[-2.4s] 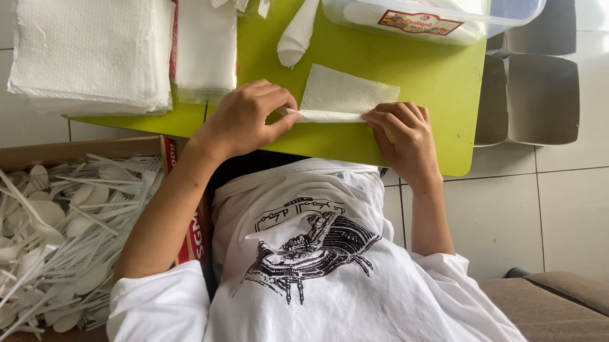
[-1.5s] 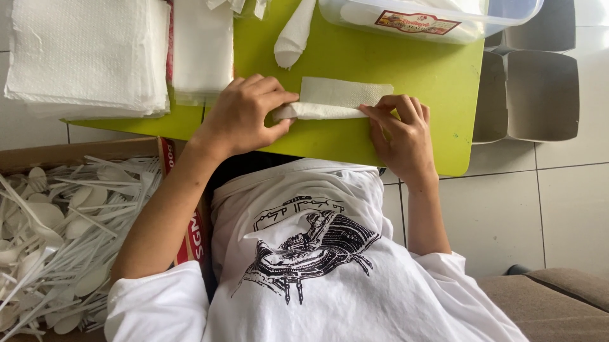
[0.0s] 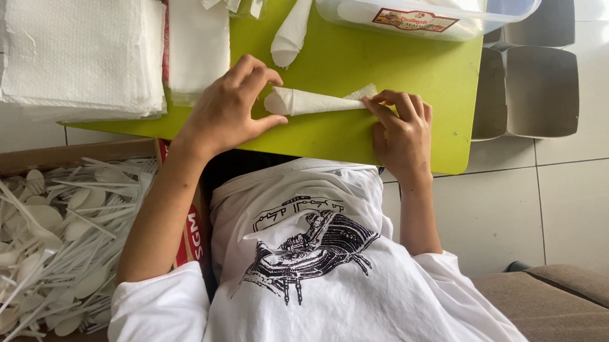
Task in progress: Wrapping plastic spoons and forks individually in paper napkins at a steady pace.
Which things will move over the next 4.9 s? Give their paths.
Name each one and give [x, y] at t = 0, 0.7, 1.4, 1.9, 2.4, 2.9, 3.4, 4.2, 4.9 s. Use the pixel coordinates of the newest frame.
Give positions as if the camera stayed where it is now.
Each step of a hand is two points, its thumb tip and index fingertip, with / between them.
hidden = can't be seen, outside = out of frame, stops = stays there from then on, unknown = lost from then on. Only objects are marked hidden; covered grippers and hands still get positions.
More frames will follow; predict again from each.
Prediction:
napkin-wrapped plastic spoon and fork: [319, 102] [323, 109] [315, 107] [322, 96] [330, 95] [352, 55] [349, 58] [399, 44] [406, 78]
left hand: [284, 124]/[273, 83] [286, 104]/[286, 106] [274, 90]/[271, 87] [273, 98]/[278, 69] [285, 134]/[294, 75] [187, 92]/[197, 70] [201, 94]/[202, 87] [317, 184]/[322, 180] [313, 134]/[314, 117]
right hand: [386, 121]/[364, 100] [374, 113]/[367, 107] [362, 122]/[368, 109] [362, 118]/[366, 109] [359, 112]/[363, 116] [314, 112]/[321, 113] [310, 111]/[315, 113] [335, 105]/[340, 99] [329, 125]/[340, 114]

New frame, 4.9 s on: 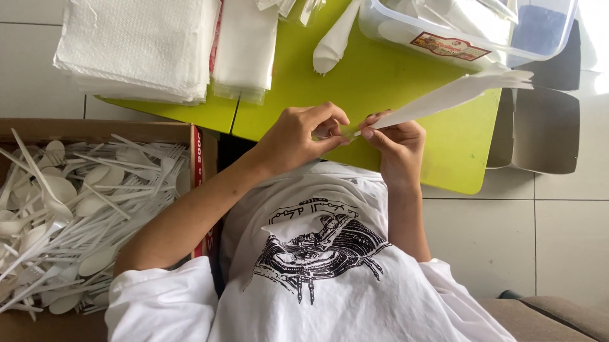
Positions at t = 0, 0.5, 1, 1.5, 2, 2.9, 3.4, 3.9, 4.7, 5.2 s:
napkin-wrapped plastic spoon and fork: [440, 100] [437, 114] [436, 116] [430, 101] [424, 99] [431, 127] [397, 108] [323, 120] [317, 142] [409, 101]
clear plastic sleeve: [338, 143] [335, 140] [338, 150] [334, 157] [334, 156] [327, 174] [323, 170] [326, 143] [333, 148] [415, 98]
left hand: [345, 141]/[349, 125] [349, 151]/[345, 127] [353, 143]/[357, 137] [354, 137]/[356, 134] [352, 134]/[355, 131] [345, 150]/[352, 142] [344, 146]/[342, 144] [346, 131]/[344, 115] [328, 112]/[331, 101] [399, 51]/[396, 44]
right hand: [359, 135]/[370, 126] [355, 135]/[363, 127] [351, 140]/[356, 130] [369, 128]/[369, 117] [392, 124]/[381, 130] [531, 131]/[488, 119] [452, 85]/[466, 79] [371, 78]/[361, 78] [326, 151]/[316, 98] [445, 95]/[441, 98]

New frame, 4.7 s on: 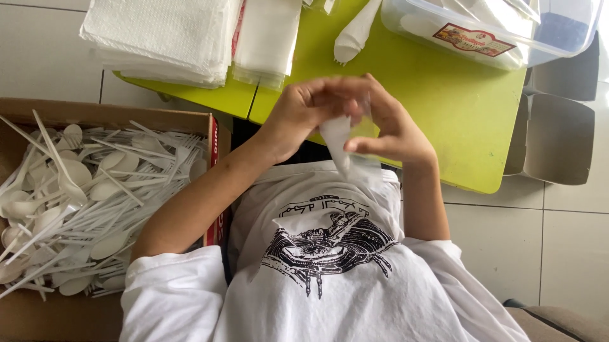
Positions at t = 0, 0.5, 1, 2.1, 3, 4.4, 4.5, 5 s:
napkin-wrapped plastic spoon and fork: [337, 136] [430, 98] hidden hidden hidden hidden hidden hidden
napkin-wrapped plastic spoon and fork: [360, 27] [360, 27] [360, 27] [360, 27] [360, 27] [332, 64] [332, 63] [337, 74]
clear plastic sleeve: [352, 143] [436, 96] hidden hidden hidden hidden hidden hidden
clear plastic sleeve: hidden hidden hidden hidden [282, 99] [320, 125] [319, 123] [298, 117]
left hand: [349, 107]/[351, 97] [425, 46]/[422, 40] unknown
right hand: [346, 144]/[337, 93] [464, 95]/[460, 98] outside outside [283, 95]/[276, 97] [358, 33]/[346, 34] [360, 31]/[350, 33] [390, 69]/[379, 63]

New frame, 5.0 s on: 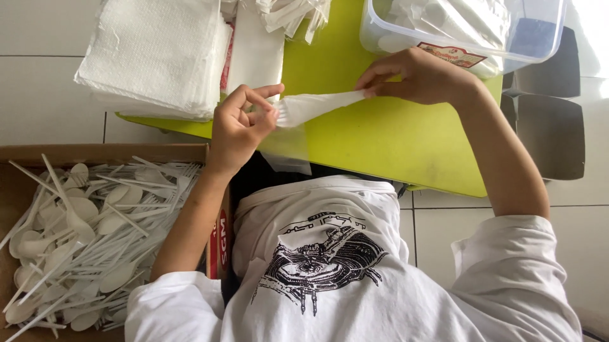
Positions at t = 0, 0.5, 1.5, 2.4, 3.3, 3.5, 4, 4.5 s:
napkin-wrapped plastic spoon and fork: [319, 104] [325, 112] [484, 92] [495, 45] [434, 54] [430, 67] [420, 75] [436, 94]
clear plastic sleeve: [285, 147] [305, 148] [353, 168] [381, 105] [362, 97] [359, 95] [363, 96] [347, 95]
left hand: [278, 114]/[271, 114] [284, 112]/[276, 111] [347, 162]/[345, 149] [382, 106]/[378, 101] [373, 109]/[362, 93] [370, 109]/[368, 100] [371, 114]/[375, 101] [371, 119]/[374, 106]
right hand: [369, 94]/[359, 89] [370, 119]/[361, 108] [387, 141]/[395, 130] [425, 72]/[431, 72] [372, 97]/[378, 90] [368, 102]/[377, 91] [384, 105]/[386, 98] [513, 81]/[489, 73]

